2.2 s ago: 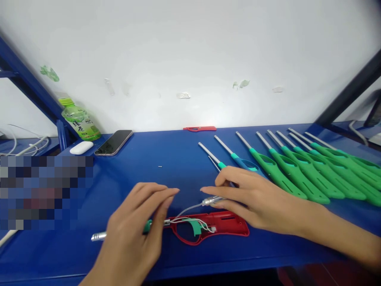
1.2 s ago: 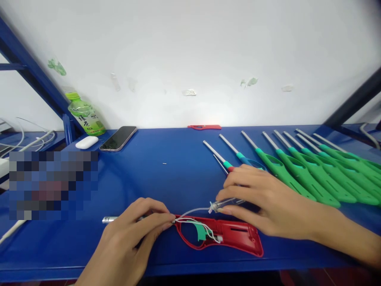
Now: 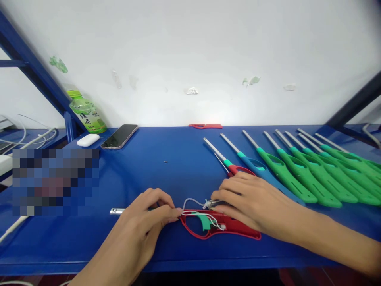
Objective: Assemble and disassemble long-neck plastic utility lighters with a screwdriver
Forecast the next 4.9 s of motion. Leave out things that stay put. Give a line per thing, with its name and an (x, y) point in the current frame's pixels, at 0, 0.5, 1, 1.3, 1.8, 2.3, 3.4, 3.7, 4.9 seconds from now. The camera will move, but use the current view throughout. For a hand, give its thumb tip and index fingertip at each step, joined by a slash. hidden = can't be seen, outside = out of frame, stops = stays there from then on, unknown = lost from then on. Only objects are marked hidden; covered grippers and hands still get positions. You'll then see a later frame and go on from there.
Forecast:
clear gas tank with tube: (217, 203) (218, 199) (232, 207) (232, 210) (227, 211) (226, 216) (229, 209) (229, 208) hidden
left hand: (168, 208)/(181, 220) (174, 207)/(184, 201) (166, 211)/(189, 208) (161, 212)/(190, 208) (158, 212)/(192, 207) (158, 212)/(189, 207) (160, 211)/(188, 205) (166, 214)/(185, 209) (160, 218)/(192, 216)
right hand: (213, 207)/(212, 204) (215, 203)/(213, 199) (229, 210)/(225, 210) (228, 214)/(223, 213) (231, 218)/(222, 216) (230, 222)/(215, 214) (232, 191)/(218, 188) (223, 232)/(203, 218) (222, 217)/(204, 216)

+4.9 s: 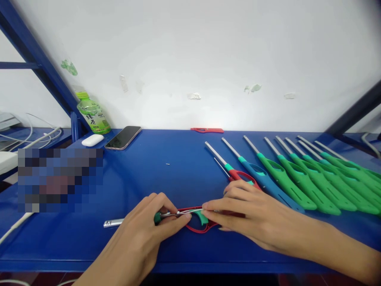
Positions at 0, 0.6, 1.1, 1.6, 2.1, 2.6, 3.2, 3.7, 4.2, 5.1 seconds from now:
left hand: (162, 219)/(194, 218) (159, 219)/(194, 216) (154, 223)/(196, 212) (156, 223)/(195, 210) (161, 218)/(195, 211) (162, 217)/(192, 212) (170, 216)/(190, 216) (167, 216)/(191, 213) (168, 213)/(188, 215) (167, 215)/(187, 213)
right hand: (223, 220)/(205, 218) (226, 219)/(204, 218) (225, 219)/(204, 217) (227, 218)/(203, 218) (224, 224)/(207, 214) (224, 229)/(209, 215) (233, 187)/(221, 187) (233, 177)/(224, 175) (217, 145)/(213, 141) unknown

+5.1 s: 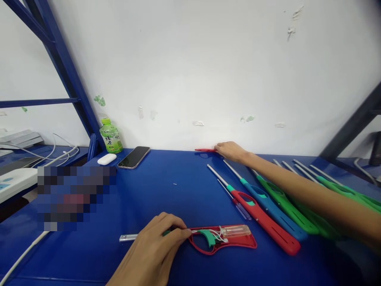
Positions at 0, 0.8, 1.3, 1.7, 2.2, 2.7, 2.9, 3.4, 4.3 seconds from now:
red long-neck lighter body: (207, 238) (198, 233) stops
red lighter cover half: hidden (225, 167) (218, 187) (218, 206) (215, 227) (213, 227) stops
clear gas tank with tube: (235, 231) (224, 226) (224, 224) (225, 224) hidden hidden hidden hidden hidden
left hand: (177, 235)/(196, 233) (175, 222)/(187, 230) (175, 222)/(185, 224) (174, 228)/(175, 198) (177, 225)/(185, 218) (176, 223)/(184, 218) (176, 221)/(184, 216) (174, 222)/(183, 217) (174, 220)/(184, 220)

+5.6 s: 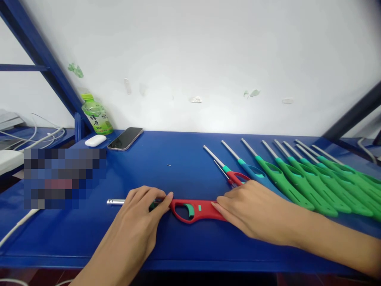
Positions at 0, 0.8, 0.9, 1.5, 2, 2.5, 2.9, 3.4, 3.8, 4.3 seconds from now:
red long-neck lighter body: (189, 211) (197, 213) (195, 209) (197, 224) (201, 229) (188, 204) (188, 209) (189, 222) (186, 220) (188, 214)
red lighter cover half: (204, 210) (207, 211) (207, 208) (210, 222) (214, 225) (206, 206) (206, 209) (205, 223) (207, 212) (202, 209)
left hand: (155, 204)/(176, 198) (160, 213)/(181, 197) (161, 206)/(172, 187) (161, 226)/(181, 216) (161, 233)/(185, 219) (162, 212)/(173, 192) (170, 215)/(176, 197) (158, 228)/(181, 210) (177, 250)/(191, 215) (158, 217)/(186, 206)
right hand: (219, 206)/(234, 219) (210, 221)/(213, 224) (212, 218)/(214, 222) (215, 230)/(212, 233) (212, 230)/(217, 241) (217, 210)/(208, 204) (216, 212)/(204, 203) (218, 226)/(200, 209) (219, 197)/(208, 201) (212, 217)/(200, 200)

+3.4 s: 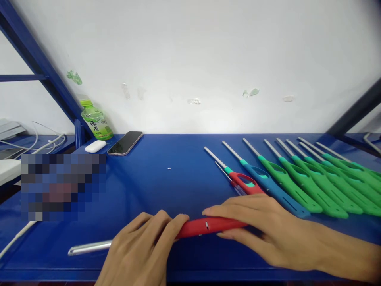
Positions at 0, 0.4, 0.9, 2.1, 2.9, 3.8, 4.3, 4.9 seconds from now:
red long-neck lighter body: (192, 228) (189, 226) (190, 220) (188, 210) (193, 212) stops
red lighter cover half: (208, 229) (210, 218) (205, 213) (201, 213) (212, 210) stops
small screwdriver with translucent handle: (235, 187) (235, 187) (235, 187) (235, 187) (231, 180) (253, 147) (259, 151) (258, 153)
tiny silver screw: (169, 168) (169, 168) (169, 168) (169, 168) (169, 168) (200, 143) (217, 169) (220, 172)
left hand: (160, 236)/(183, 216) (180, 260)/(194, 221) (160, 225)/(188, 212) (170, 214)/(181, 199) (167, 169)/(168, 164) (205, 159)/(199, 154) (213, 173)/(209, 171) (217, 178)/(214, 176)
right hand: (222, 233)/(203, 215) (222, 202)/(211, 206) (216, 223)/(203, 205) (225, 213)/(200, 209) (233, 187)/(227, 187) (256, 144)/(245, 145) (259, 142)/(255, 148) (259, 144)/(256, 152)

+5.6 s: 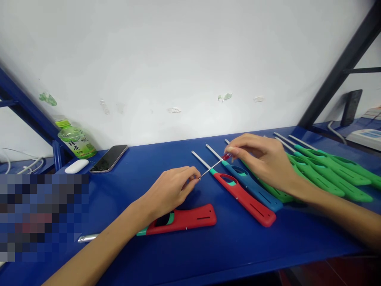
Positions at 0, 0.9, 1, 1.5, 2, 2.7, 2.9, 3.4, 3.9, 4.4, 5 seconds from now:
red long-neck lighter body: (171, 222) (171, 222) (171, 222) (171, 222) (171, 222) (171, 222) (171, 222) (171, 222) (171, 222) (196, 223) (199, 222)
red lighter cover half: (185, 218) (185, 218) (185, 218) (185, 218) (185, 218) (185, 218) (185, 218) (185, 218) (185, 218) (201, 218) (203, 218)
small screwdriver with translucent handle: (224, 158) (225, 161) (228, 161) (232, 163) (233, 177) (221, 188) (219, 188) (214, 185) (214, 191) (216, 191) (213, 189)
tiny silver screw: (200, 177) (205, 183) (208, 185) (211, 188) (217, 202) (214, 209) (212, 207) (212, 208) stops
left hand: (201, 184)/(198, 181) (202, 186)/(202, 187) (204, 187)/(205, 191) (208, 188)/(209, 194) (214, 203)/(214, 211) (211, 209)/(213, 216) (213, 203)/(215, 212) (214, 206)/(210, 215) (215, 208)/(209, 217) (197, 209)/(214, 210) (199, 207)/(211, 209)
right hand: (228, 149)/(227, 155) (228, 153)/(229, 148) (232, 151)/(230, 147) (243, 154)/(245, 144) (244, 170)/(246, 151) (228, 184)/(213, 176) (224, 183)/(208, 179) (218, 188)/(199, 176) (222, 188)/(206, 184) (220, 193)/(208, 182) (219, 186)/(199, 178)

